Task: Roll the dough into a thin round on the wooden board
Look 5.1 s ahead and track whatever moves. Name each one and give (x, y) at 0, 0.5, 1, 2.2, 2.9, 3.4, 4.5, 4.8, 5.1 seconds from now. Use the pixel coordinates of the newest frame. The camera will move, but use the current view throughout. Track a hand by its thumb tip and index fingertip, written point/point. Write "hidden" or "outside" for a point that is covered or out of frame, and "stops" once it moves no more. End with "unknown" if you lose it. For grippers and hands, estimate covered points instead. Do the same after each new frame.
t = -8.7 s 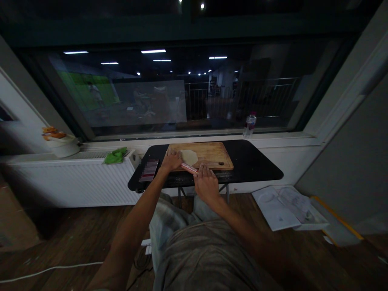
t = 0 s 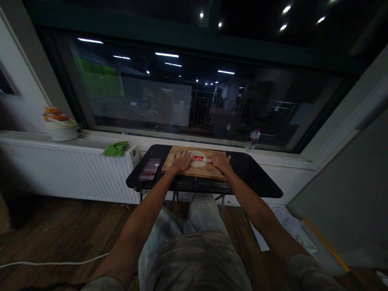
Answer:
wooden rolling pin with red label: (200, 159) (200, 161) (199, 163) (200, 164) (199, 159) (200, 163) (200, 160) (198, 163) (197, 167)

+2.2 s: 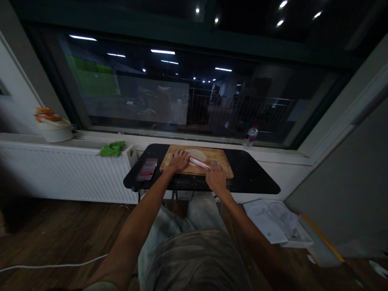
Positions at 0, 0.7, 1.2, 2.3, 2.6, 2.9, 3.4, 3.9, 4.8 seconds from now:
right hand: (207, 168)/(211, 161) (211, 152)/(211, 157) (209, 161)/(213, 160) (210, 156)/(211, 155) (209, 164)/(212, 161) (198, 176)/(202, 165) (206, 155)/(207, 157) (208, 161)/(210, 163) (208, 151)/(208, 155)

